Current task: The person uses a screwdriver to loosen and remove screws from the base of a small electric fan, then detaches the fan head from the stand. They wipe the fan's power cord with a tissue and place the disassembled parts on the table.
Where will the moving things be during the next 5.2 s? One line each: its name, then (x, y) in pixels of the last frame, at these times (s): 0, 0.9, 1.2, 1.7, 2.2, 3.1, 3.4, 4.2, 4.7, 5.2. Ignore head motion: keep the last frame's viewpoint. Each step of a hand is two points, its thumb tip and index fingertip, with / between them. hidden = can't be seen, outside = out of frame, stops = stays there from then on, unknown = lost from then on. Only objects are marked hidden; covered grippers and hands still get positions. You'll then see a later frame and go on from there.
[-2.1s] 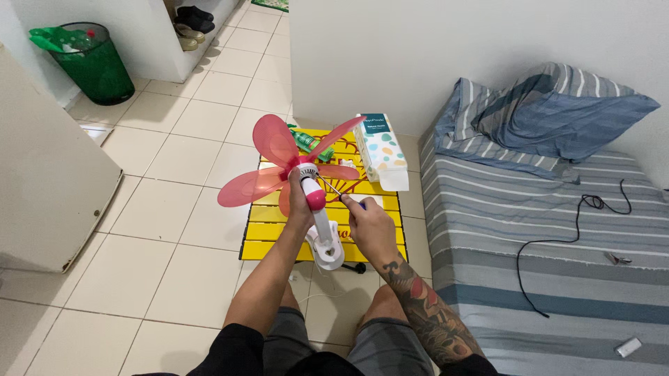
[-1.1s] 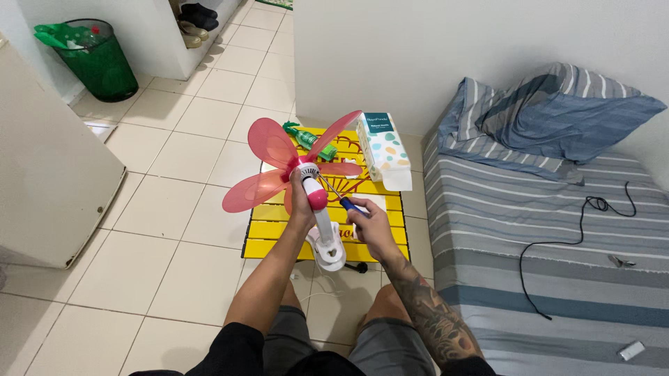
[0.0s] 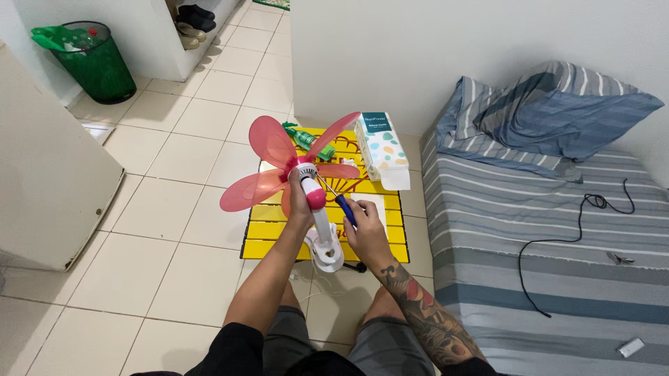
blue-handled screwdriver: (341, 201) (344, 200) (345, 199) (344, 199) (338, 203) (344, 199) (344, 202) (343, 199) (342, 199) (340, 185)
right hand: (346, 220)/(347, 199) (356, 204)/(359, 202) (352, 210)/(360, 203) (348, 215)/(353, 201) (341, 220)/(344, 201) (349, 215)/(342, 202) (353, 206)/(349, 201) (357, 205)/(347, 208) (343, 216)/(352, 201) (341, 198)/(350, 184)

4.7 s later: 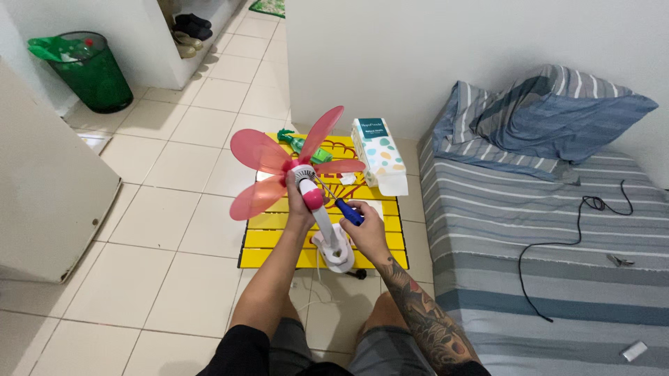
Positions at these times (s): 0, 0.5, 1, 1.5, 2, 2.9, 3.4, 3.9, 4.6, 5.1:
small white fan with pink blades: (303, 180) (304, 169) (303, 167) (298, 167) (297, 168) (298, 170) stops
blue-handled screwdriver: (341, 204) (338, 190) (334, 184) (333, 179) (329, 181) (329, 185) (332, 184) (328, 184) (335, 177) (334, 173)
left hand: (287, 173)/(311, 172) (288, 162)/(314, 166) (286, 159)/(314, 164) (281, 161)/(311, 168) (280, 163)/(309, 168) (280, 165)/(308, 168) stops
right hand: (342, 221)/(350, 205) (340, 203)/(348, 189) (335, 200)/(345, 183) (340, 183)/(341, 187) (338, 199)/(331, 182) (332, 195)/(339, 187) (336, 197)/(339, 184) (332, 199)/(331, 183) (344, 188)/(351, 175) (342, 177)/(352, 166)

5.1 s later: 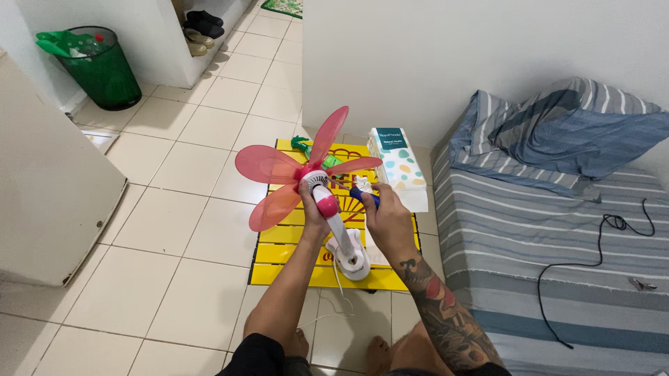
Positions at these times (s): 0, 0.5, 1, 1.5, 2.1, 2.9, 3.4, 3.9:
right hand: (364, 197)/(374, 185) (359, 206)/(374, 189) (357, 213)/(375, 192) (358, 219)/(371, 197) (358, 210)/(372, 196) (363, 213)/(377, 198) (362, 208)/(373, 197) (362, 220)/(364, 202)

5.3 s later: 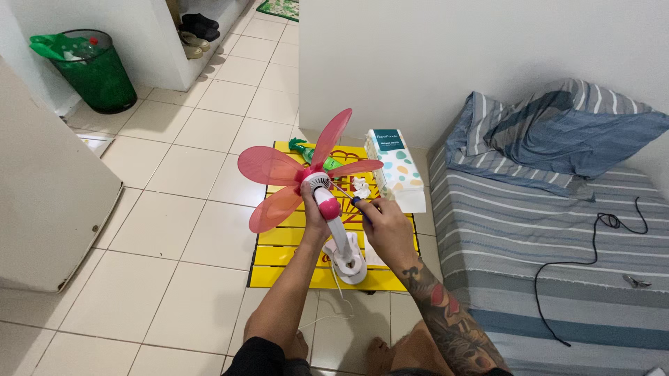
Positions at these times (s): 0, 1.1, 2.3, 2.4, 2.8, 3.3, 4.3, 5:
right hand: (365, 217)/(360, 203) (366, 221)/(370, 205) (367, 226)/(373, 209) (367, 225)/(372, 208) (369, 224)/(373, 213) (365, 223)/(365, 212) (367, 209)/(375, 197) (364, 216)/(369, 200)

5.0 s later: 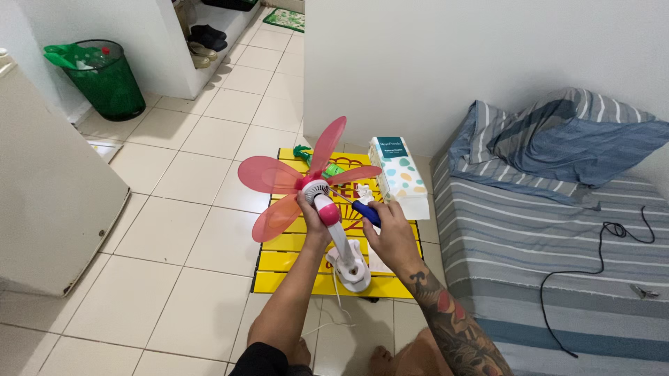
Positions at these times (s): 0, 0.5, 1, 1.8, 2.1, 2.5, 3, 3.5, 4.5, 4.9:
blue-handled screwdriver: (356, 206) (362, 202) (368, 206) (357, 208) (355, 207) (353, 210) (357, 207) (356, 212) (358, 219) (374, 231)
right hand: (366, 221)/(371, 205) (370, 221)/(373, 201) (374, 224)/(379, 206) (362, 225)/(367, 206) (358, 224)/(364, 206) (361, 214)/(363, 217) (363, 216)/(365, 206) (364, 217)/(362, 214) (373, 223)/(363, 223) (386, 239)/(380, 229)

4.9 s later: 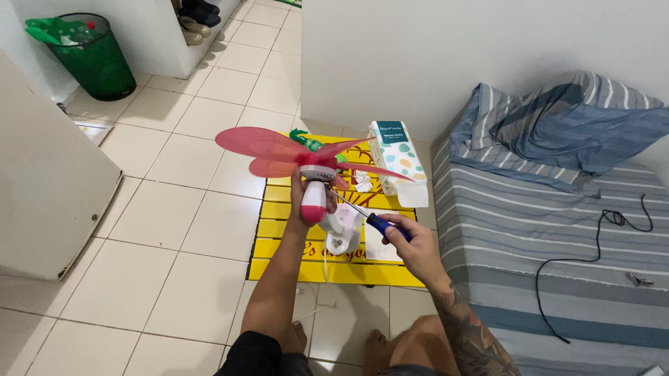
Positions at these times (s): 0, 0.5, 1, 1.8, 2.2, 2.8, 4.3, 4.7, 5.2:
small white fan with pink blades: (316, 180) (310, 168) (312, 164) (328, 183) (328, 172) (305, 179) (346, 171) (356, 169) (360, 173)
blue-handled screwdriver: (374, 220) (375, 216) (387, 203) (391, 211) (396, 206) (381, 215) (401, 183) (409, 182) (412, 187)
left hand: (293, 166)/(331, 181) (285, 168)/(324, 168) (309, 170)/(321, 166) (329, 196)/(335, 177) (331, 184)/(329, 170) (288, 173)/(320, 177) (356, 190)/(349, 178) (353, 194)/(338, 168) (352, 197)/(350, 167)
right hand: (387, 230)/(380, 219) (387, 227)/(382, 215) (395, 216)/(395, 203) (403, 225)/(406, 209) (407, 223)/(411, 206) (393, 230)/(396, 213) (378, 191)/(380, 192) (389, 184)/(383, 184) (396, 185)/(386, 183)

